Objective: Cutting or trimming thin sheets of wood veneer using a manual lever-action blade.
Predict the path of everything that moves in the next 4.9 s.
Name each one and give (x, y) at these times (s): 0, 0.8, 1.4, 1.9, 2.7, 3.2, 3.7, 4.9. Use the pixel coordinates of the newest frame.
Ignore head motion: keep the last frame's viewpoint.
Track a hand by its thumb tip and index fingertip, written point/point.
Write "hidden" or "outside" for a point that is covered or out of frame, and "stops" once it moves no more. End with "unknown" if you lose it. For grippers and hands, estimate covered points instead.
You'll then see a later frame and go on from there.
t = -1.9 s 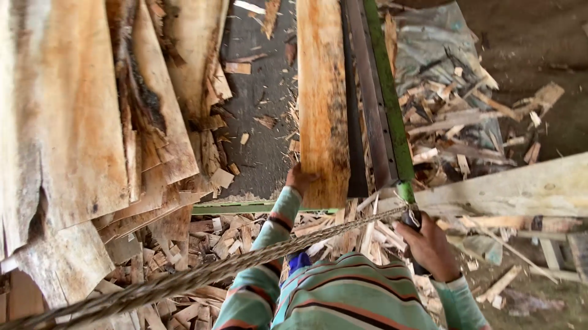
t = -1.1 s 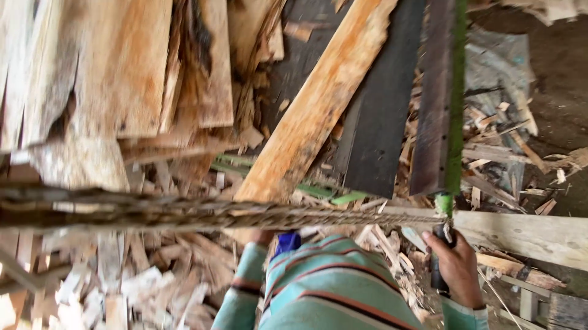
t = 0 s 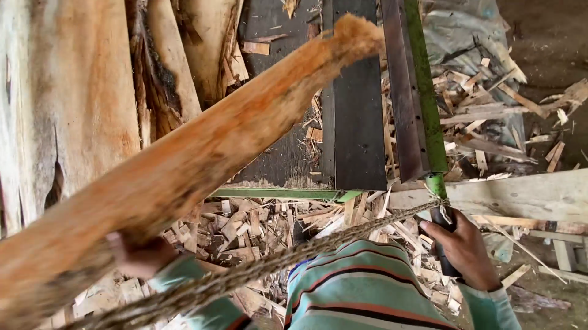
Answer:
narrow orange veneer strip: (170, 174) (196, 145) (184, 140) (164, 92) (353, 89) (369, 70) (368, 76) (357, 102)
green lever blade with black handle: (413, 92) (423, 103) (405, 105) (405, 86) (405, 86) (418, 74) (417, 77) (424, 73)
left hand: (117, 233)/(117, 223) (149, 152)/(154, 147) (149, 142)/(155, 138) (111, 62)/(116, 55) (350, 187)/(348, 181) (365, 154)/(357, 151) (366, 152)/(359, 153) (349, 211)/(352, 206)
right hand: (427, 228)/(435, 224) (439, 238)/(454, 227) (415, 227)/(443, 216) (348, 222)/(355, 199) (447, 211)/(432, 208) (434, 211)/(449, 188) (434, 207)/(447, 185) (439, 216)/(447, 203)

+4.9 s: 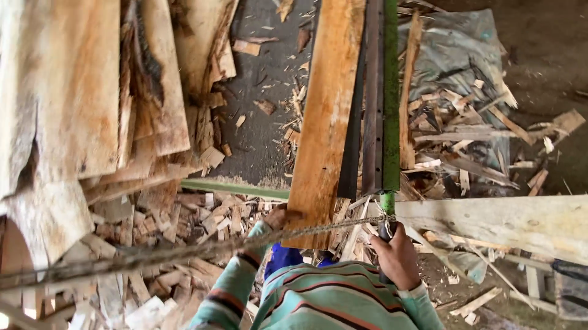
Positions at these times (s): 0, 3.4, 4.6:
wide veneer sheet with a dark knot slit: (46, 82) (46, 82) (31, 84)
green lever blade with black handle: (381, 101) (355, 82) (355, 82)
left hand: (300, 218)/(305, 214) (122, 166)/(129, 162) (93, 159)/(108, 159)
right hand: (372, 240)/(382, 229) (301, 274)/(298, 269) (108, 138)/(124, 139)

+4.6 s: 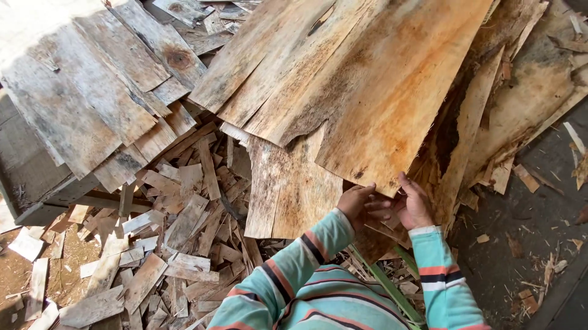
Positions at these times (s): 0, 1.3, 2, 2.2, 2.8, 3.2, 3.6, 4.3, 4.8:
wide veneer sheet with a dark knot slit: (349, 69) (359, 94) (443, 185) (466, 200) (475, 199) (483, 194) (486, 198) (488, 269) (518, 302)
left hand: (373, 183)/(379, 190) (295, 161)/(299, 159) (372, 262)/(374, 253) (390, 300)/(391, 301) (380, 289)/(383, 299) outside/(425, 315) outside outside outside
right hand: (403, 176)/(392, 175) (425, 216)/(435, 223) outside outside outside outside outside outside outside

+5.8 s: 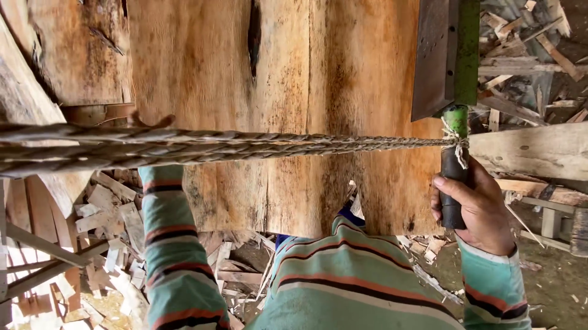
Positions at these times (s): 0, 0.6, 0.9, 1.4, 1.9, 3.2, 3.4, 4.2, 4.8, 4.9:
wide veneer sheet with a dark knot slit: (285, 92) (288, 89) (289, 78) (310, 61) (302, 74) (296, 67) (297, 63) (297, 62) (300, 58) (301, 48)
green lever blade with black handle: (446, 55) (446, 48) (449, 42) (459, 53) (451, 61) (432, 37) (442, 31) (435, 21) (441, 26) (441, 17)
left hand: (170, 128)/(130, 123) (169, 103)/(163, 100) (194, 74)/(185, 70) (218, 50)/(213, 49) (200, 90)/(197, 93) (333, 204)/(339, 170) (330, 201)/(338, 168) (230, 125)/(207, 137) (203, 118)/(190, 124) (202, 109)/(191, 115)
right hand: (440, 183)/(443, 164) (437, 193)/(438, 169) (437, 189)/(443, 161) (455, 180)/(458, 153) (448, 198)/(451, 171) (438, 183)/(442, 159) (443, 180)/(447, 154) (434, 185)/(440, 171) (424, 191)/(435, 175) (423, 188)/(433, 175)

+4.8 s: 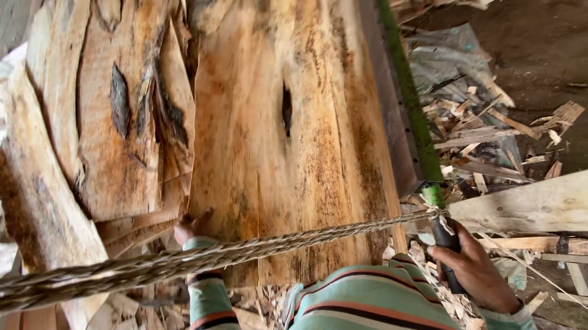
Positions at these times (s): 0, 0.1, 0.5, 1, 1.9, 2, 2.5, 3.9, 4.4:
wide veneer sheet with a dark knot slit: (289, 138) (289, 130) (294, 125) (282, 132) (284, 134) (287, 136) (291, 133) (298, 112) (295, 108)
green lever blade with black handle: (401, 101) (400, 94) (403, 96) (393, 105) (394, 119) (393, 119) (395, 117) (388, 109) (386, 103)
left hand: (209, 204)/(196, 211) (207, 196)/(197, 202) (194, 179)/(192, 183) (217, 191)/(202, 199) (209, 189)/(203, 197) (219, 190)/(205, 197) (365, 226)/(361, 200) (366, 217)/(353, 178) (256, 189)/(226, 189)
right hand: (430, 244)/(436, 226) (429, 241)/(433, 227) (442, 235)/(444, 221) (429, 234)/(428, 217) (419, 235)/(428, 223) (419, 235)/(427, 224) (417, 230)/(427, 220) (411, 232)/(421, 222) (410, 233)/(419, 226)

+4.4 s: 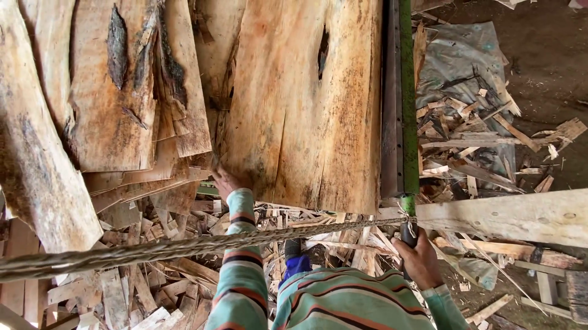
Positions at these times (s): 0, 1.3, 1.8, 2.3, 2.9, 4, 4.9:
wide veneer sheet with a dark knot slit: (303, 92) (301, 98) (306, 100) (306, 109) (299, 124) (296, 125) (286, 86)
green lever blade with black handle: (399, 101) (402, 118) (408, 123) (424, 118) (408, 97) stops
left hand: (250, 168)/(221, 163) (226, 177)/(220, 179) (231, 181)/(225, 181) (226, 198)/(228, 191) (226, 227)/(222, 220) (212, 219)/(210, 213) (302, 231)/(299, 221)
right hand: (395, 239)/(406, 233) (399, 244)/(413, 244) (388, 242)/(400, 241) (436, 249)/(435, 253) (372, 247)/(373, 248) (358, 256)/(357, 251) (183, 215)/(189, 210)

